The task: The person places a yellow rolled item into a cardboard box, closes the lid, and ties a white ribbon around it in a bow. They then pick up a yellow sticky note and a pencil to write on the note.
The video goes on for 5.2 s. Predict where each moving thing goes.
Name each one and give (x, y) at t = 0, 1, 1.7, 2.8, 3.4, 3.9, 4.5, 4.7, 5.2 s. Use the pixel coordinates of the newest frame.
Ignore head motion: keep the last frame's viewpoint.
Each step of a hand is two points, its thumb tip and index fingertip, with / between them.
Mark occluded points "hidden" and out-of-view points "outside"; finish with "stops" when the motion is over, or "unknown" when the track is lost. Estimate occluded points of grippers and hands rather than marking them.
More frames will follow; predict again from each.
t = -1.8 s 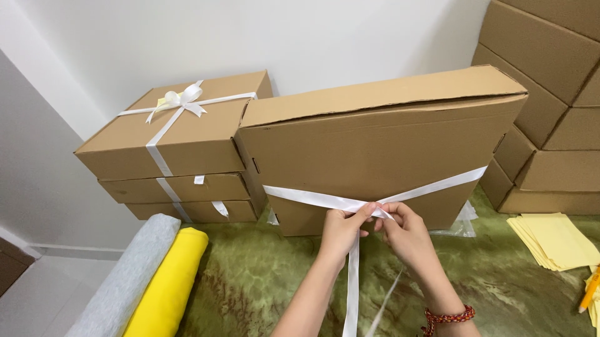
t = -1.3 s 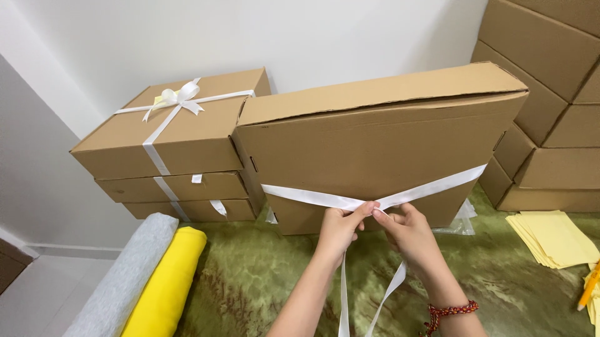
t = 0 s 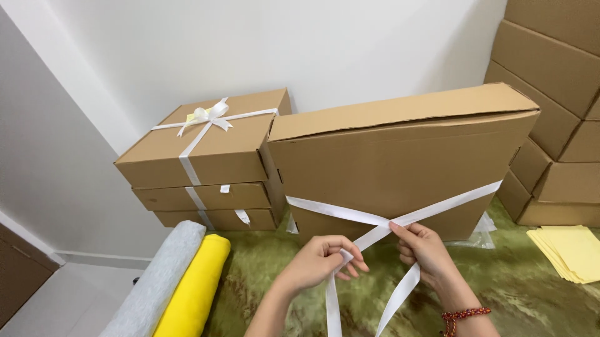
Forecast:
white ribbon: (387, 225) (382, 231) (389, 228) (382, 226) (384, 219) (396, 212) stops
left hand: (341, 259)/(360, 261) (386, 48)/(370, 50) (394, 228)/(390, 222) (357, 230)/(360, 234) (350, 213)/(351, 220) (404, 117)/(400, 125) (377, 82)/(380, 66) (368, 85)/(382, 82) (384, 153)/(371, 159)
right hand: (391, 225)/(398, 234) (387, 236)/(394, 244) (393, 233)/(394, 242) (395, 227)/(389, 223) (398, 221)/(394, 230) (399, 217)/(390, 224) (400, 217)/(389, 224) (401, 217)/(390, 225) (400, 215)/(412, 238)

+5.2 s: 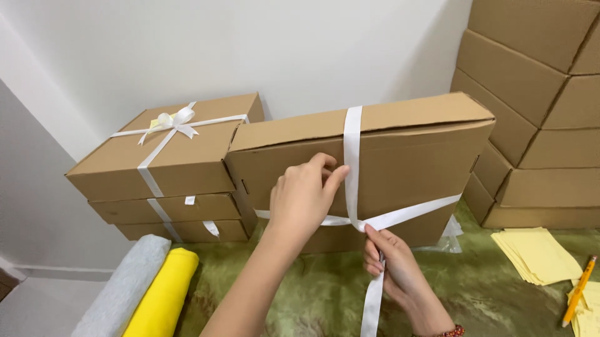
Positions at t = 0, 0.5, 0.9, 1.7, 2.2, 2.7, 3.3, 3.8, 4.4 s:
brown cardboard box: (359, 174) (359, 174) (359, 174) (359, 174) (359, 174) (357, 176) (361, 175) (363, 178) (339, 218)
white ribbon: (357, 223) (361, 226) (360, 222) (357, 219) (354, 219) (357, 213) (355, 205) (358, 212) (335, 223)
left hand: (345, 167)/(334, 172) (364, 173)/(352, 173) (349, 140)/(335, 149) (340, 125)/(331, 123) (341, 125)/(352, 123) (361, 135)/(352, 112) (360, 158)/(351, 108) (364, 171)/(343, 123) (293, 180)/(293, 107)
right hand: (367, 226)/(378, 250) (366, 228)/(356, 234) (365, 226)/(355, 232) (364, 226)/(355, 227) (362, 226)/(352, 228) (363, 225)/(350, 224) (347, 239)/(339, 242) (349, 252)/(340, 252) (347, 271)/(340, 278)

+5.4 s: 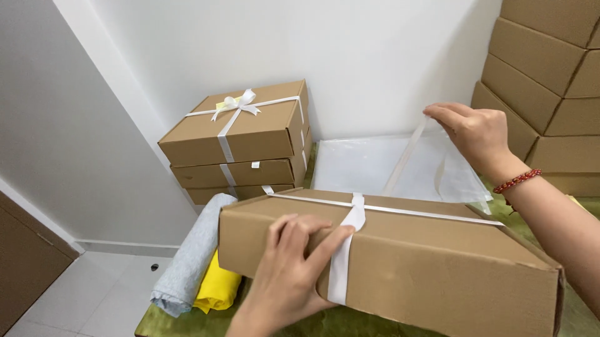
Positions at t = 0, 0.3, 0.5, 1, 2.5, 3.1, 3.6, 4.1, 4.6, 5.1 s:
brown cardboard box: (389, 257) (396, 264) (404, 271) (419, 264) (406, 243) stops
white ribbon: (358, 208) (371, 227) (380, 239) (399, 246) (398, 244) (401, 241) (400, 244) (396, 248) (399, 249) (400, 243)
left hand: (344, 286)/(347, 226) (360, 320)/(373, 276) (386, 317)/(399, 304) (428, 335)/(431, 317) (379, 183)/(377, 182) (381, 140)/(373, 123) (383, 198)/(366, 183) stops
right hand: (434, 111)/(427, 115) (424, 130)/(404, 137) (415, 158)/(395, 167) (440, 220)/(418, 220) (399, 204)/(399, 195) (400, 204)/(401, 195) (403, 199)/(403, 180) (391, 181)/(388, 181) (393, 175)/(387, 172) (394, 165)/(388, 165)

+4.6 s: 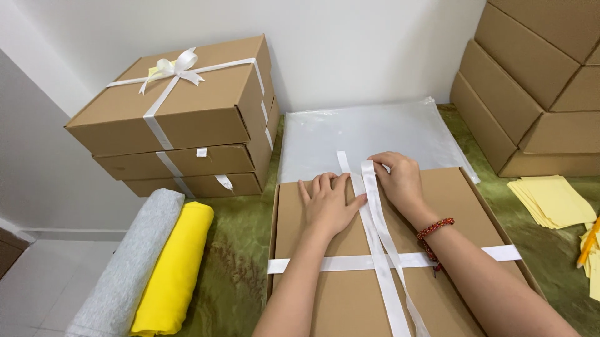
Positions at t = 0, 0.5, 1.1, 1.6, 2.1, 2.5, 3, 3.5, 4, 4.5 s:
left hand: (365, 196)/(347, 176) (365, 198)/(347, 176) (360, 201)/(346, 182) (349, 191)/(347, 191) (358, 196)/(351, 203) (363, 195)/(348, 193) (366, 198)/(357, 192) (384, 203)/(374, 200) (394, 219)/(374, 197) (399, 232)/(374, 197)
right hand: (375, 165)/(368, 162) (378, 156)/(370, 156) (377, 192)/(381, 181) (388, 271)/(388, 279) (385, 304)/(385, 306) (411, 311)/(418, 325) (405, 170)/(412, 169) (399, 183)/(397, 183) (394, 190)/(392, 190) (417, 226)/(405, 197)

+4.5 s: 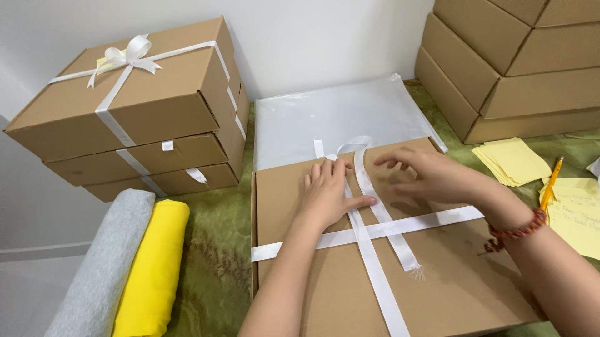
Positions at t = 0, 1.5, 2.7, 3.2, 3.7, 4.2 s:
white ribbon: (364, 233) (374, 229) (380, 230) (390, 234) (384, 231) (382, 229)
left hand: (376, 202)/(350, 172) (352, 183)/(327, 165) (358, 210)/(363, 201) (350, 212)/(354, 211) (351, 219)/(353, 226) (361, 220)/(359, 224)
right hand: (392, 195)/(378, 169) (407, 271)/(427, 270) (395, 163)/(391, 179) (422, 294)/(402, 305) (409, 279)/(384, 282) (397, 268)/(372, 270)

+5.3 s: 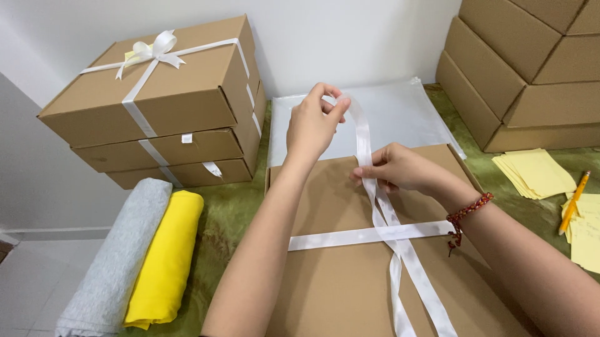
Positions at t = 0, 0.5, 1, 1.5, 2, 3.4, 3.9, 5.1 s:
left hand: (347, 105)/(338, 101) (371, 194)/(370, 196) (364, 170)/(360, 174) (376, 230)/(360, 235) (431, 316)/(420, 325) (362, 181)/(355, 182) (365, 178)/(355, 190) (361, 175)/(347, 184)
right hand: (354, 174)/(358, 184) (360, 111)/(351, 121) (370, 160)/(370, 183) (375, 207)/(373, 212) (369, 216)/(375, 222) (389, 186)/(391, 182) (405, 263)/(418, 256) (407, 264)/(425, 289)

